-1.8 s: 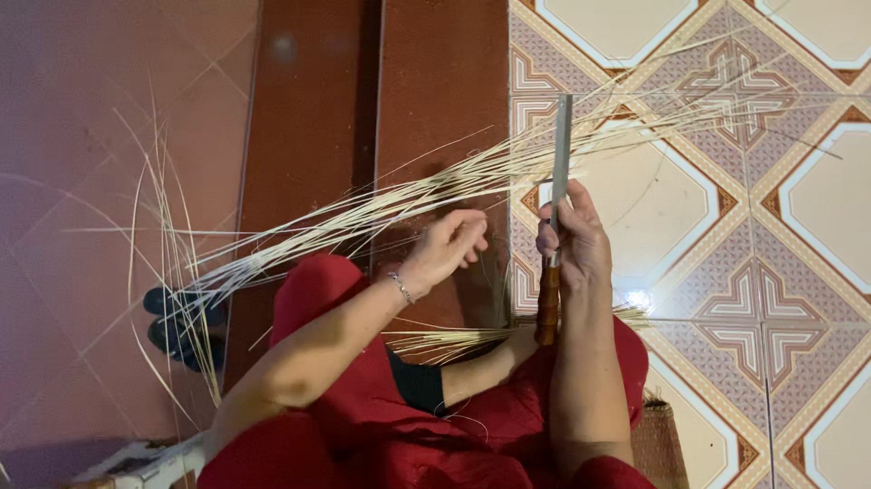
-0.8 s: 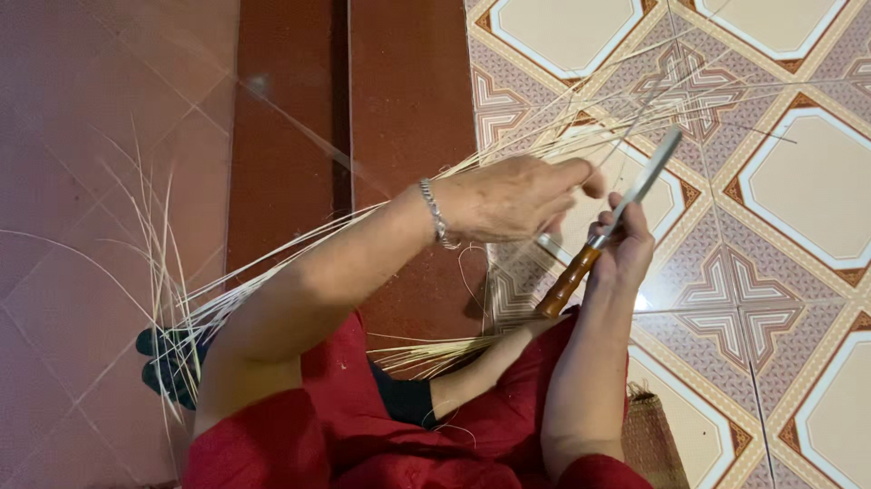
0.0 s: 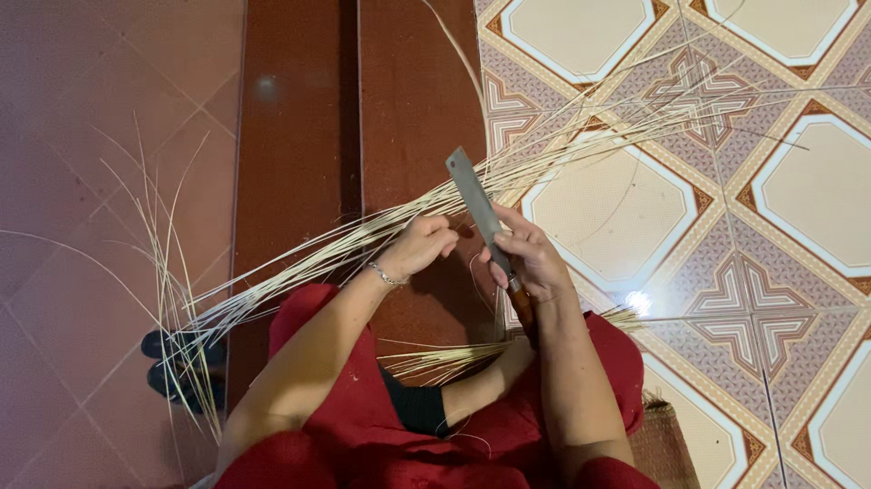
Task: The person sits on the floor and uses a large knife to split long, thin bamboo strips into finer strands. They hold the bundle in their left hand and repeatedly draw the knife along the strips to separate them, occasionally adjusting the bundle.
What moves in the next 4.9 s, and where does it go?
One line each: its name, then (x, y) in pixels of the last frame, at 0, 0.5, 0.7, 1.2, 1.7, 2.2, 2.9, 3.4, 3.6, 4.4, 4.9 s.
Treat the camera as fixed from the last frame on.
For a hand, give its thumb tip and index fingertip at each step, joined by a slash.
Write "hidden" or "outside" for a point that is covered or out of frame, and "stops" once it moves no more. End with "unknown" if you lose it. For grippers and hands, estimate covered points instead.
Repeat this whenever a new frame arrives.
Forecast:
large knife with wooden handle: (495, 244) (508, 235) (501, 236) (518, 228) (495, 243) (501, 243) (490, 247) (519, 238) (497, 245) (509, 237) (484, 243)
long thin bamboo strip: (470, 220) (480, 222) (478, 225) (489, 218) (531, 214) (551, 216) (554, 217) (502, 217) (534, 221) (473, 215) (474, 220)
left hand: (457, 234)/(448, 248) (440, 243)/(446, 249) (434, 234)/(441, 240) (441, 230)/(440, 227) (460, 230)/(458, 231) (440, 224)/(439, 224) (456, 226)/(452, 226) (401, 222)/(400, 225) (433, 238)/(438, 216) (413, 221)/(412, 221) (446, 225)/(444, 223)
right hand: (499, 237)/(484, 206) (510, 228)/(508, 202) (502, 229)/(501, 213) (521, 229)/(527, 200) (494, 232)/(494, 220) (503, 226)/(504, 218) (490, 229)/(492, 220) (523, 217)/(526, 210) (499, 224)/(501, 215) (513, 215)/(514, 210) (484, 227)/(487, 219)

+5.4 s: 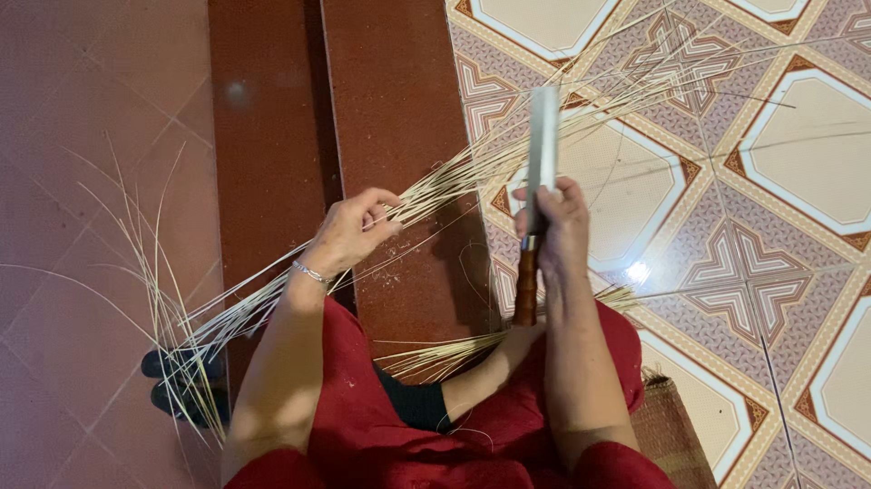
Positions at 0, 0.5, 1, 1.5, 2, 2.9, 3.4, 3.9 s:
large knife with wooden handle: (536, 206) (462, 241) (480, 229) (496, 222) (483, 227) (468, 239) (488, 225) (479, 230)
long thin bamboo strip: (442, 198) (442, 218) (442, 215) (429, 211) (447, 213) (491, 204) (471, 202) (448, 220)
left hand: (397, 225)/(394, 210) (426, 224)/(424, 220) (415, 226)/(414, 224) (381, 224)/(379, 224) (421, 227)/(418, 228) (426, 224)/(418, 227) (421, 223)/(424, 222) (429, 231)/(426, 230)
right hand: (542, 185)/(546, 178) (459, 226)/(455, 213) (480, 211)/(483, 203) (498, 200)/(500, 192) (480, 210)/(484, 200) (467, 227)/(467, 214) (486, 208)/(484, 195) (479, 215)/(480, 211)

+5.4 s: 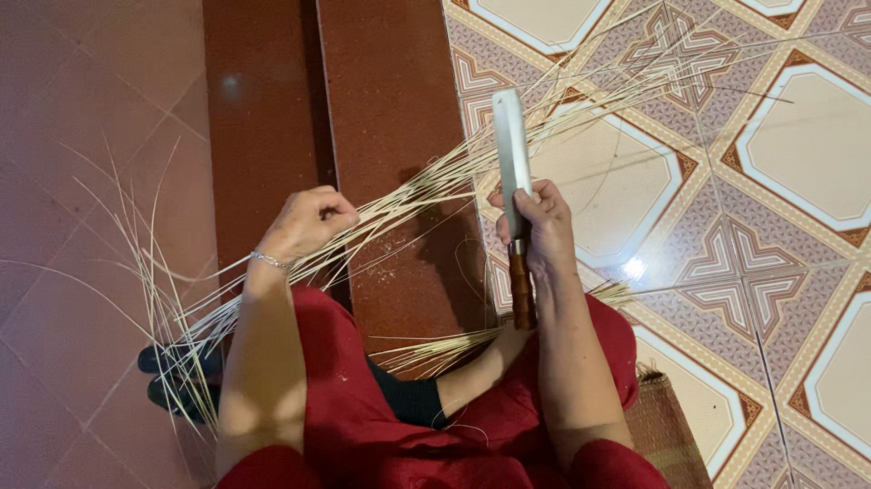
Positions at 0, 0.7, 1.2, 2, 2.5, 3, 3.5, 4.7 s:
large knife with wooden handle: (516, 209) (487, 219) (504, 212) (507, 210) (506, 207) (542, 201) (600, 198) (547, 186)
long thin bamboo strip: (422, 204) (425, 214) (408, 214) (406, 210) (351, 219) (300, 230) (214, 225) (367, 201)
left hand: (359, 220)/(356, 219) (407, 229)/(406, 228) (383, 230)/(388, 218) (402, 225)/(405, 217) (389, 213)/(392, 213) (353, 213)/(356, 214) (281, 208)/(283, 205) (361, 198)/(363, 198)
right hand: (518, 189)/(520, 188) (489, 198)/(491, 195) (505, 192)/(508, 190) (508, 191)/(511, 189) (510, 189)/(513, 186) (545, 182)/(549, 178) (611, 181)/(613, 180) (549, 172)/(548, 155)

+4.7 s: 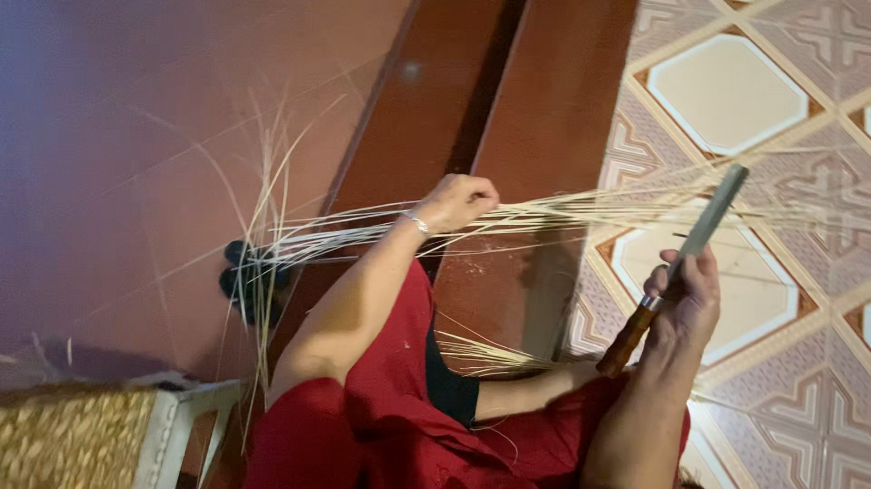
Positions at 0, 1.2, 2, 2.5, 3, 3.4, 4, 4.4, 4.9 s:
large knife with wooden handle: (676, 269) (567, 264) (562, 260) (611, 262) (648, 267) (598, 262) (557, 267) (588, 264) (614, 266)
long thin bamboo strip: (497, 206) (550, 228) (554, 222) (596, 235) (591, 233) (585, 233) (561, 234) (576, 237) (576, 227)
left hand: (496, 202)/(495, 203) (547, 236)/(543, 230) (540, 229)/(537, 225) (524, 228)/(522, 226) (513, 217)/(512, 214) (525, 226)/(526, 222) (536, 239)/(531, 237) (530, 239)/(525, 236) (503, 222)/(497, 220)
right hand: (687, 257)/(690, 240) (570, 245)/(571, 236) (565, 248)/(568, 242) (621, 248)/(625, 242) (663, 251)/(663, 231) (607, 241)/(608, 235) (561, 251)/(561, 238) (596, 249)/(601, 240) (625, 247)/(630, 237)

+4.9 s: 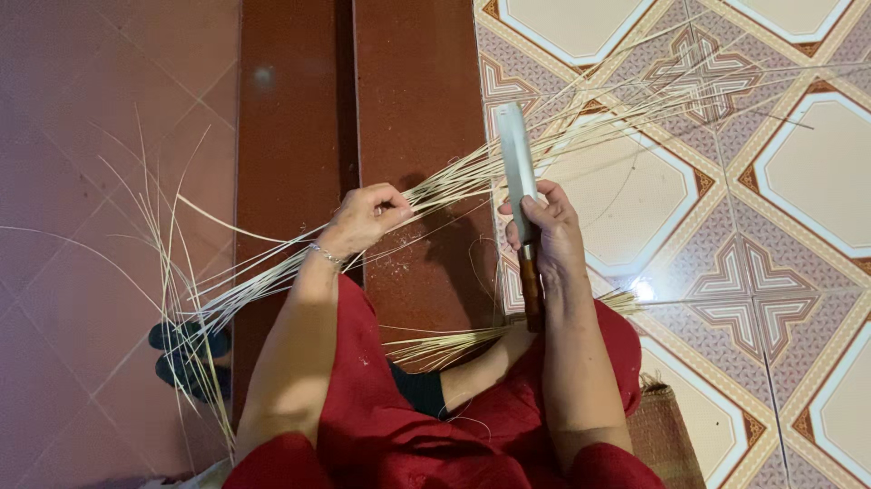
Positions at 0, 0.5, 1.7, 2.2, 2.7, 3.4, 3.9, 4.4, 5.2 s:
large knife with wooden handle: (523, 217) (589, 201) (502, 218) (485, 224) (529, 211) (537, 212) (481, 230) (488, 230) (499, 221)
long thin bamboo strip: (476, 193) (473, 183) (544, 200) (551, 197) (547, 182) (547, 186) (545, 189) (543, 190) (530, 195)
left hand: (408, 213)/(403, 213) (381, 203)/(385, 202) (440, 218)/(436, 215) (446, 219)/(444, 219) (427, 221)/(426, 219) (427, 220)/(429, 218) (446, 216)/(444, 218) (431, 214)/(427, 216) (432, 213)/(428, 214)
right hand: (525, 196)/(527, 184) (596, 182)/(595, 169) (502, 199)/(502, 196) (486, 210)/(486, 205) (532, 194)/(531, 192) (539, 190)/(538, 184) (480, 213)/(480, 207) (487, 213)/(490, 199) (499, 202)/(502, 192)

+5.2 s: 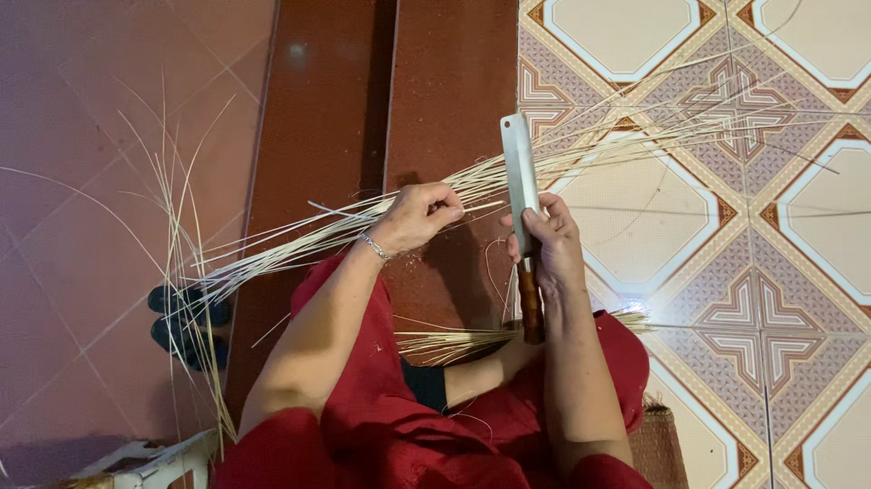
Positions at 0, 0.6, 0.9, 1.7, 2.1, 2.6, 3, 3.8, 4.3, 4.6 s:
large knife with wooden handle: (525, 228) (517, 228) (570, 223) (547, 221) (534, 220) (553, 211) (567, 218) (599, 211) (547, 221) (575, 218)
long thin bamboo strip: (572, 206) (555, 207) (475, 135) (70, 386) (160, 427) (203, 276) stops
long thin bamboo strip: hidden hidden hidden hidden hidden hidden (424, 179) (424, 131) (460, 175) (386, 106)
left hand: (459, 213)/(454, 213) (470, 217)/(467, 216) (425, 172)/(428, 173) (127, 366)/(139, 362) (205, 408)/(206, 410) (226, 277)/(223, 275) (414, 186)/(417, 186) (425, 137)/(423, 135) (467, 186)/(472, 182) (388, 106)/(389, 92)
right hand: (528, 209)/(531, 200) (524, 211)/(527, 199) (572, 208)/(569, 184) (545, 198)/(536, 193) (534, 200)/(525, 190) (554, 198)/(549, 193) (568, 201)/(566, 192) (606, 196)/(605, 179) (548, 208)/(547, 174) (581, 201)/(573, 177)

